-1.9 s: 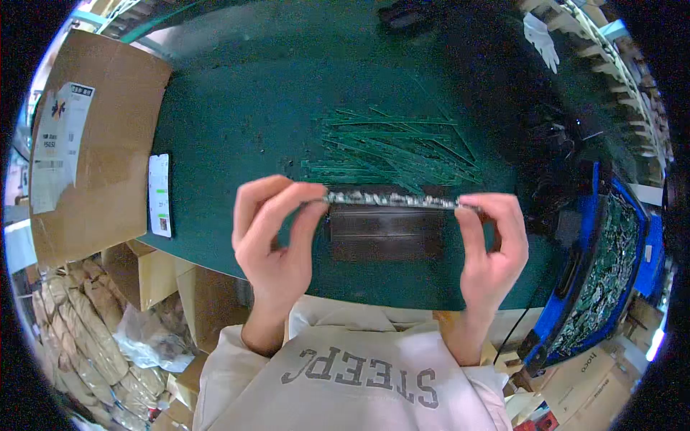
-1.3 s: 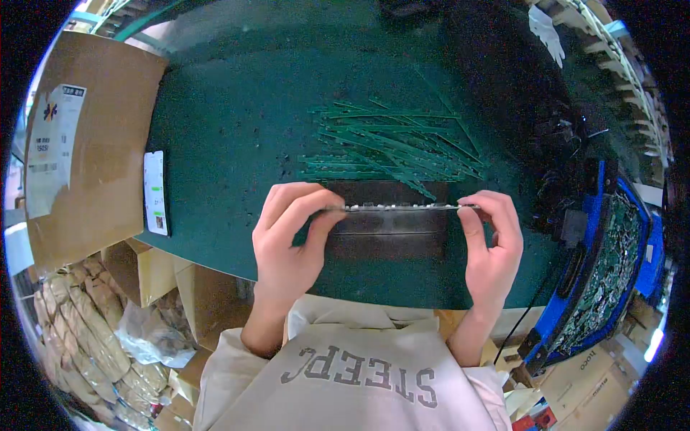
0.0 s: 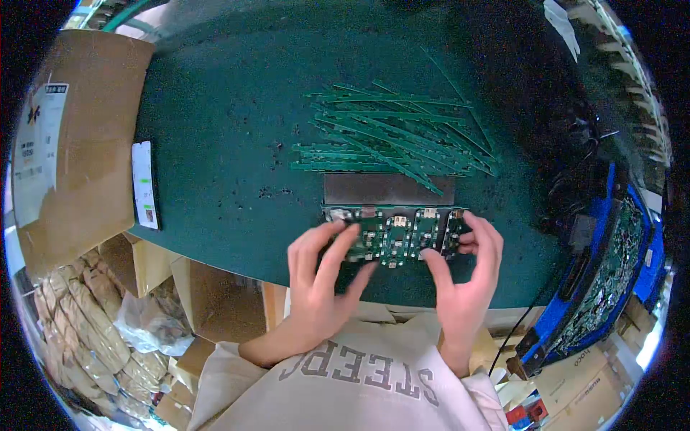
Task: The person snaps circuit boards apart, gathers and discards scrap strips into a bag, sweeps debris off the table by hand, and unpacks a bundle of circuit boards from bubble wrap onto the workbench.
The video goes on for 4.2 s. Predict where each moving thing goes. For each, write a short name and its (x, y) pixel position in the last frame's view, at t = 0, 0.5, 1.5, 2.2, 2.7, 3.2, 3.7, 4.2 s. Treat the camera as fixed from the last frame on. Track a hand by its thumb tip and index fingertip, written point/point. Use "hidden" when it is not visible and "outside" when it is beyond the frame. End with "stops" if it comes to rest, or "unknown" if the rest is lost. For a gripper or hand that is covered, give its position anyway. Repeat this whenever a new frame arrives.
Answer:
green circuit board panel: (399, 235) (432, 238) (471, 237) hidden hidden hidden hidden hidden
thin green edge strip: (397, 207) (397, 207) (468, 208) (449, 180) hidden hidden hidden hidden
left hand: (359, 268)/(362, 235) (397, 271)/(415, 236) (431, 250)/(456, 236) (419, 184)/(436, 177) (398, 165)/(405, 133) (338, 155)/(338, 79) (325, 164)/(364, 83) (319, 163)/(382, 103)
right hand: (437, 252)/(465, 218) (448, 254)/(471, 217) (488, 244)/(503, 211) (626, 265)/(634, 264) (529, 232)/(537, 209) (432, 146)/(452, 86) (418, 171)/(404, 105) (415, 161)/(402, 100)

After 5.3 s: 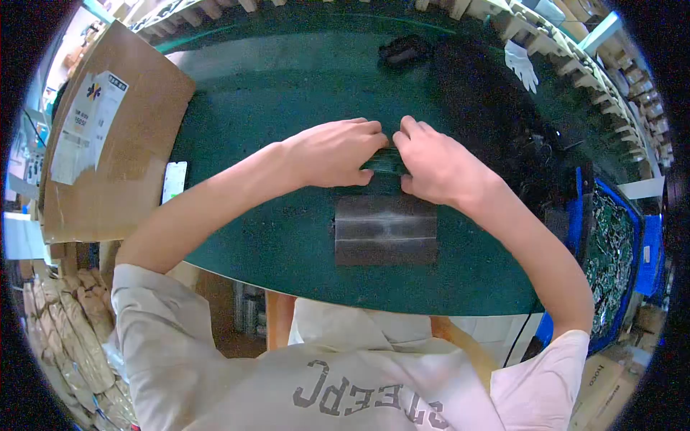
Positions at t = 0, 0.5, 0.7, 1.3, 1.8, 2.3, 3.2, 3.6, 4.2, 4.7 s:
bunch of green scrap strips: (386, 162) (389, 163) (389, 164) (392, 138) (391, 150) (390, 156) (394, 87) (394, 71) (392, 102) (394, 102)
left hand: (358, 172)/(374, 145) (363, 169)/(361, 163) (361, 166)/(363, 160) (359, 153)/(360, 139) (362, 176)/(358, 161) (365, 181)/(359, 163) (371, 108)/(371, 92) (376, 88)/(376, 73) (389, 60)/(381, 54) (396, 65)/(381, 47)
right hand: (413, 169)/(406, 147) (416, 178)/(418, 168) (416, 176)/(417, 166) (417, 161)/(414, 146) (414, 178)/(414, 173) (415, 177)/(420, 174) (372, 117)/(386, 113) (355, 76)/(360, 72) (381, 61)/(375, 48) (376, 72)/(371, 68)

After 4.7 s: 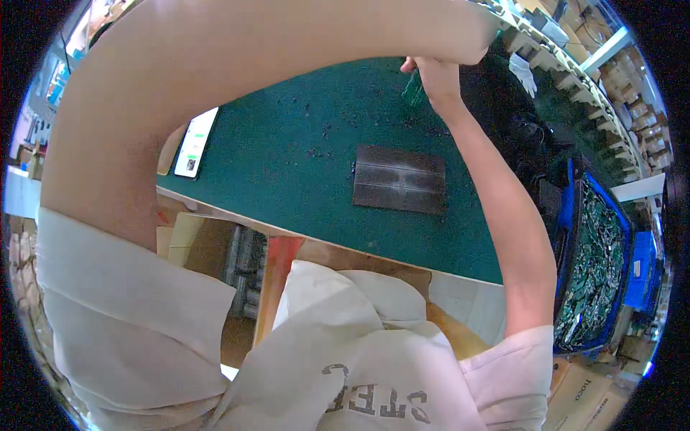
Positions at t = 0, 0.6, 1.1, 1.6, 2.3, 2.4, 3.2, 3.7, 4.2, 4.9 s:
bunch of green scrap strips: (417, 78) (437, 53) (447, 34) (544, 209) (446, 365) (455, 359) hidden hidden hidden hidden
left hand: (426, 43)/(416, 29) (472, 52)/(436, 50) outside/(383, 5) (277, 25)/(259, 27) (271, 37)/(262, 38) (272, 38)/(263, 40) (283, 28)/(275, 22) (292, 52)/(285, 56) (317, 37)/(314, 39) (333, 49)/(325, 49)
right hand: (408, 49)/(404, 46) (416, 40)/(414, 50) (423, 31)/(421, 44) (480, 200)/(497, 229) (439, 365)/(442, 376) (449, 361)/(449, 373) (472, 382)/(467, 386) (448, 209)/(451, 196) (433, 77)/(429, 73) (403, 67)/(400, 65)

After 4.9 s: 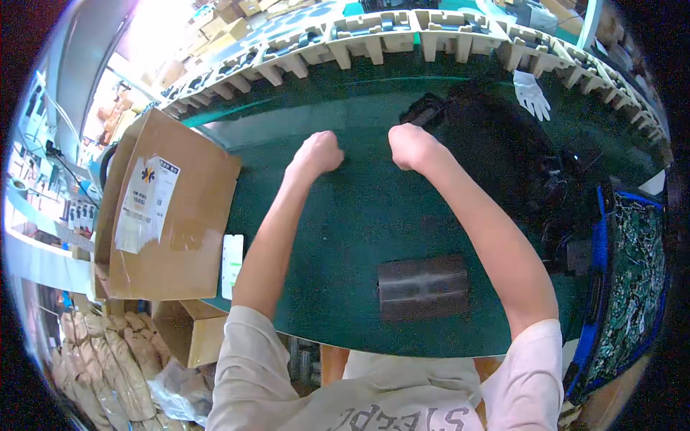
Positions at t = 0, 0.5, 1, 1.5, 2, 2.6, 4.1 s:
left hand: (331, 148)/(324, 148) (353, 129)/(356, 132) (308, 164)/(294, 160) (363, 162)/(344, 157) (361, 158)/(350, 153) (354, 162)/(356, 154) (353, 164)/(350, 155)
right hand: (404, 151)/(402, 148) (391, 140)/(387, 135) (384, 162)/(380, 144) (377, 162)/(373, 148) (379, 159)/(374, 143) (371, 161)/(370, 140) (369, 150)/(367, 143)

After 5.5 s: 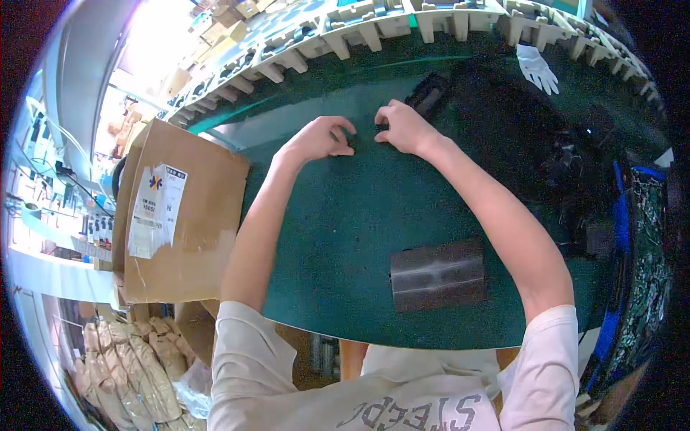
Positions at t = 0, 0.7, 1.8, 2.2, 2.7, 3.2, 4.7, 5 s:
clump of small dark debris: hidden (357, 147) (349, 147) (365, 145) (366, 150) hidden hidden (364, 126)
left hand: (348, 153)/(352, 137) (344, 150)/(349, 142) (338, 154)/(342, 141) (347, 153)/(354, 139) (348, 155)/(357, 150) (346, 152)/(360, 152) (327, 134)/(326, 123) (359, 140)/(356, 127)
right hand: (381, 138)/(381, 124) (378, 142)/(378, 124) (381, 144)/(377, 126) (379, 145)/(376, 124) (378, 157)/(377, 147) (379, 132)/(377, 128) (377, 120)/(379, 106) (373, 126)/(375, 110)

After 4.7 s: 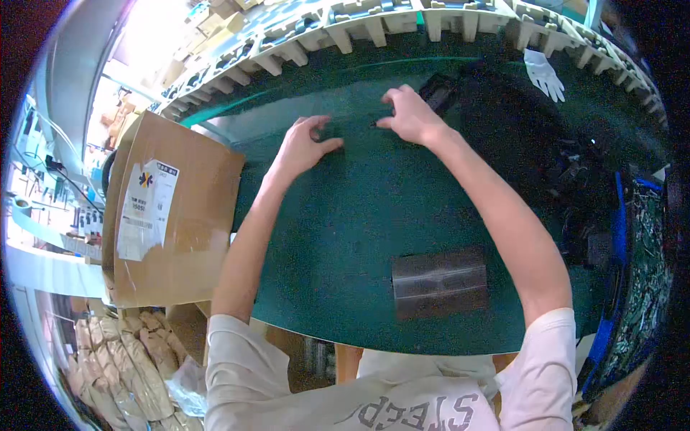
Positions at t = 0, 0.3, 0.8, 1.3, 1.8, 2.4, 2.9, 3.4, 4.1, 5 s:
clump of small dark debris: hidden (367, 124) (372, 117) (364, 120) (363, 116) (361, 118) (348, 121) (336, 124) (343, 123) hidden
left hand: (328, 131)/(328, 119) (362, 139)/(358, 124) (338, 120)/(342, 106) (315, 135)/(321, 124) (269, 157)/(270, 147) (268, 161)/(266, 156) (285, 142)/(285, 138) (321, 132)/(324, 128) (334, 137)/(332, 127) (330, 130)/(327, 129)
right hand: (381, 118)/(384, 104) (377, 124)/(380, 108) (392, 102)/(386, 96) (370, 115)/(365, 111) (365, 124)/(366, 110) (360, 127)/(360, 116) (358, 124)/(358, 118) (352, 126)/(351, 120) (357, 122)/(356, 112) (343, 127)/(348, 126)

